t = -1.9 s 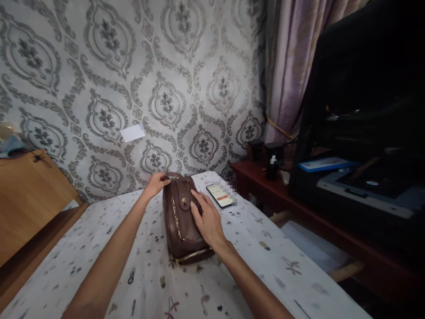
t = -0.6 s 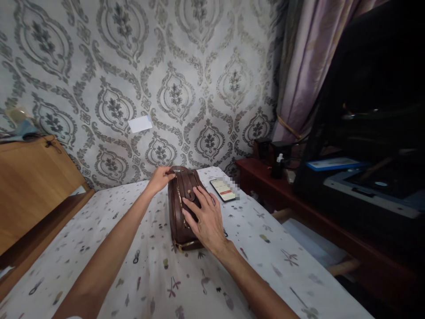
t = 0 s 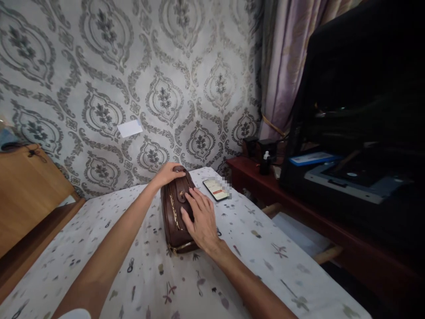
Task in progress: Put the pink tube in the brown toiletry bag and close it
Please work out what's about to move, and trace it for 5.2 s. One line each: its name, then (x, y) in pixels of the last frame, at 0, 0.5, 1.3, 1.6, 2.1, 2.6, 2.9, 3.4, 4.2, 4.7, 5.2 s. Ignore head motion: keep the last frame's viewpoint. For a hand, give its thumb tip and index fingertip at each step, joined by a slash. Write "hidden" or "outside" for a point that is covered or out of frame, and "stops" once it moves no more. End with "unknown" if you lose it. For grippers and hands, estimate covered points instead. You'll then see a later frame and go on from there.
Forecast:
left hand: (185, 173)/(182, 174) (185, 170)/(181, 174) (186, 173)/(181, 178) (186, 175)/(183, 179) (171, 176)/(167, 178) (168, 177)/(164, 182) (169, 179)/(166, 184) (170, 182)/(170, 184) (187, 179)/(185, 179) stops
right hand: (184, 207)/(183, 194) (184, 208)/(183, 194) (185, 208)/(183, 194) (184, 208)/(183, 194) (185, 207)/(184, 194) (185, 207)/(183, 194) (184, 208)/(184, 195) (184, 208)/(183, 194) (190, 204)/(188, 192) (195, 201)/(195, 189) (192, 202)/(191, 189)

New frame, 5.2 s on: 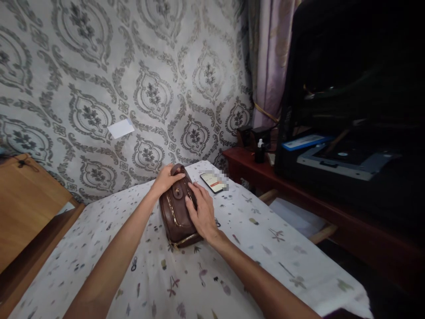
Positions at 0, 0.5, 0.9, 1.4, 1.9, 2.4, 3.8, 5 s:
left hand: (183, 174)/(180, 175) (182, 170)/(176, 176) (183, 171)/(179, 176) (188, 174)/(180, 177) (168, 179)/(164, 180) (169, 179)/(164, 183) (180, 182)/(178, 178) (184, 180)/(181, 183)
right hand: (188, 197)/(187, 184) (188, 197)/(186, 185) (188, 198)/(186, 185) (188, 197)/(186, 185) (186, 201)/(181, 189) (186, 202)/(179, 191) (188, 199)/(184, 189) (194, 204)/(184, 194)

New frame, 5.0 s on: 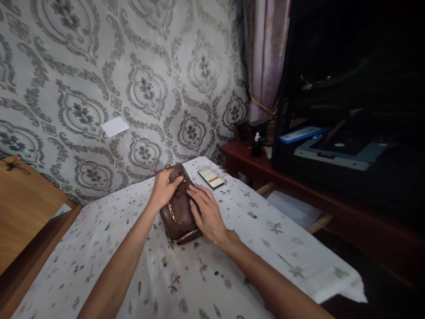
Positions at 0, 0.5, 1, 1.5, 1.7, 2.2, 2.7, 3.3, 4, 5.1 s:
left hand: (182, 177)/(179, 180) (181, 178)/(177, 184) (183, 182)/(178, 187) (184, 182)/(179, 186) (180, 183)/(178, 181) (163, 183)/(157, 189) (162, 184)/(158, 192) (167, 187)/(167, 182) (186, 181)/(184, 184) (185, 182)/(184, 185)
right hand: (193, 201)/(182, 191) (197, 198)/(189, 189) (198, 194)/(191, 189) (197, 195)/(192, 189) (192, 201)/(191, 189) (191, 202)/(191, 188) (190, 202)/(190, 187) (192, 201)/(190, 187) (188, 203)/(190, 182) (192, 206)/(189, 182)

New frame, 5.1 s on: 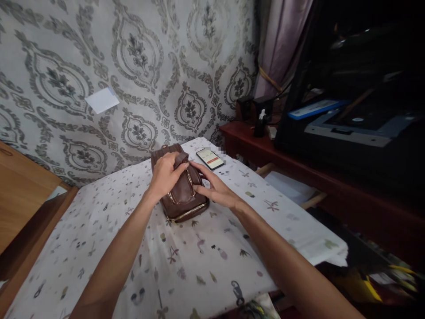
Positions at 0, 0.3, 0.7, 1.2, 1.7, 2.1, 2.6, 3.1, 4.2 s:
left hand: (184, 162)/(183, 165) (185, 163)/(183, 165) (186, 163)/(183, 166) (184, 163)/(184, 163) (186, 167)/(184, 169) (189, 172)/(183, 176) (174, 164)/(173, 167) (163, 170)/(162, 174) (164, 178)/(165, 182)
right hand: (192, 186)/(188, 161) (192, 189)/(188, 159) (192, 190)/(189, 159) (190, 180)/(188, 160) (194, 174)/(188, 161) (193, 174)/(187, 161) (187, 181)/(187, 161) stops

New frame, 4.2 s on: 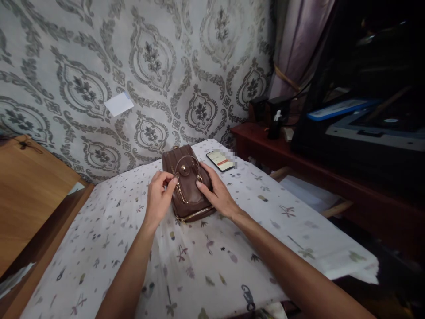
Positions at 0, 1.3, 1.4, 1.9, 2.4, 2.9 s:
right hand: (198, 181)/(199, 162) (189, 204)/(200, 169) (188, 203)/(200, 169) stops

